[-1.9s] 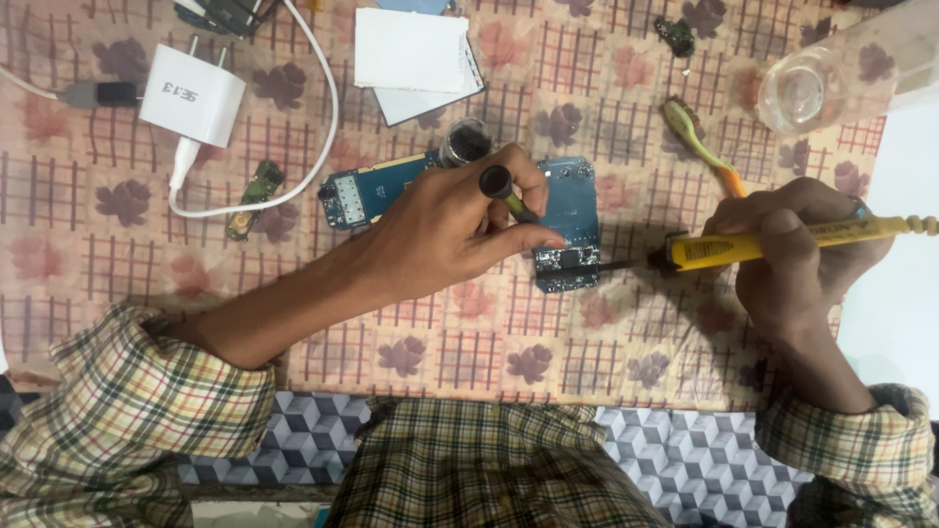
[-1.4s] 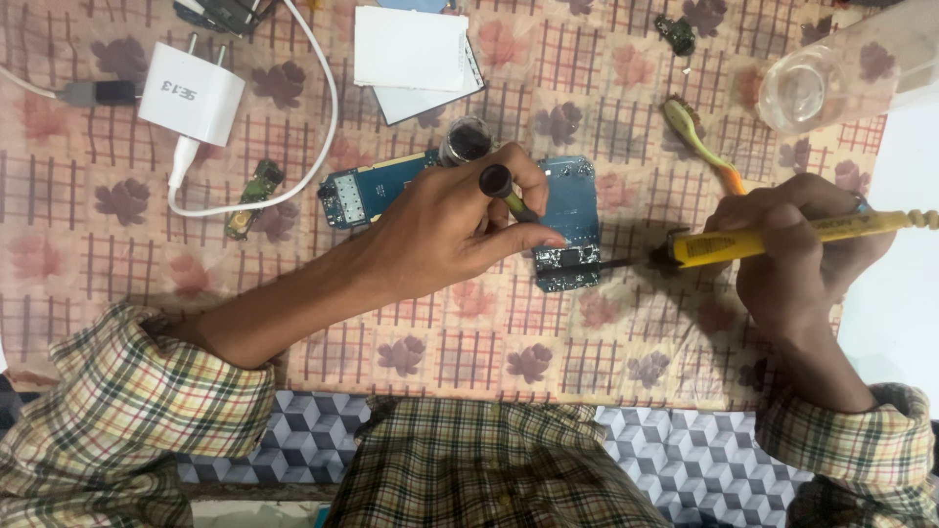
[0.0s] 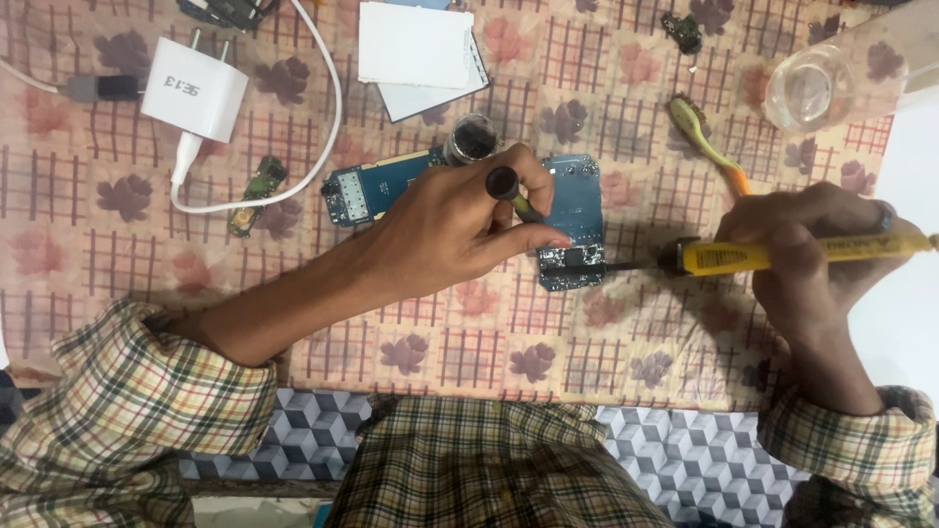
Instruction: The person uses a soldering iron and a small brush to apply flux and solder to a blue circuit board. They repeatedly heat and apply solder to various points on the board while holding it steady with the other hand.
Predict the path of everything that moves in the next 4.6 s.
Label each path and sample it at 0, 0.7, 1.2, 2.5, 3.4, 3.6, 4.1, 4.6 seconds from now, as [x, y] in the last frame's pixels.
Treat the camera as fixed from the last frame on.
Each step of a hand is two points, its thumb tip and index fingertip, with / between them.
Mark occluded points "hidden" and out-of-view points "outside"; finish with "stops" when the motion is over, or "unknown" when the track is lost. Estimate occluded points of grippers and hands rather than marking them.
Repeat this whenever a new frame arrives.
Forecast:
right hand: [791, 213]/[756, 233] [797, 229]/[761, 239] [805, 228]/[764, 238] [811, 232]/[768, 237] [822, 219]/[783, 238] [797, 224]/[762, 233] [803, 219]/[763, 227] [812, 208]/[777, 232]

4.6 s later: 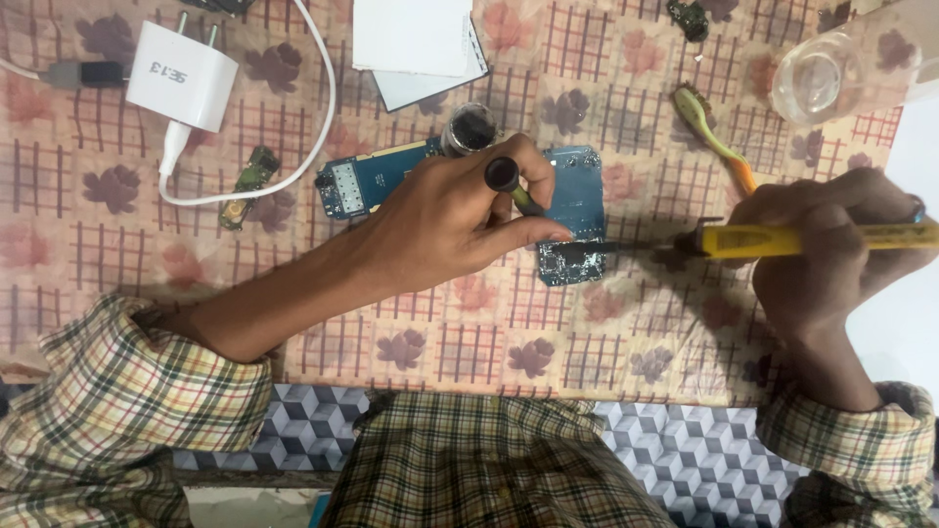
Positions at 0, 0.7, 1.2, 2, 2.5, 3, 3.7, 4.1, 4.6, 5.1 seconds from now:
yellow soldering iron: [760, 241] [754, 225] [762, 219] [760, 221] [765, 222] [754, 226] [749, 226] [750, 234] [746, 237] [759, 228]
right hand: [824, 202]/[786, 226] [816, 178]/[780, 216] [833, 175]/[791, 211] [831, 176]/[783, 213] [839, 185]/[794, 214] [822, 185]/[785, 209] [815, 186]/[779, 201] [812, 192]/[779, 215] [810, 192]/[782, 225] [824, 183]/[783, 212]

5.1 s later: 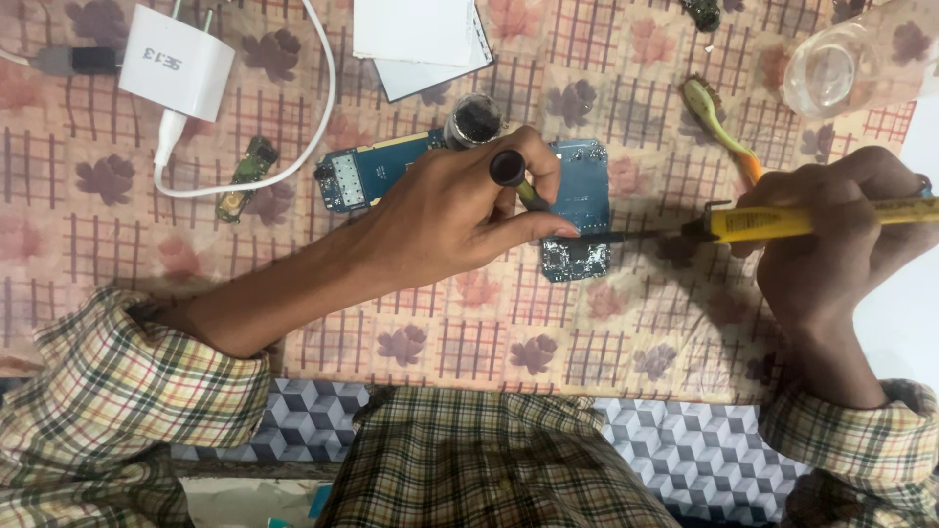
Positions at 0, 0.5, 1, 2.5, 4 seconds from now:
yellow soldering iron: [769, 221] [762, 228] [836, 177] [902, 182] [746, 248]
small green-handled brush tool with black cap: [519, 183] [520, 187] [547, 315] [535, 260] [505, 161]
left hand: [558, 234]/[539, 191] [559, 235]/[535, 196] [575, 256]/[570, 263] [574, 261]/[541, 243] [562, 214]/[535, 197]
right hand: [839, 176]/[794, 205] [841, 189]/[794, 208] outside/[869, 186] [863, 163]/[839, 191] [826, 235]/[786, 211]

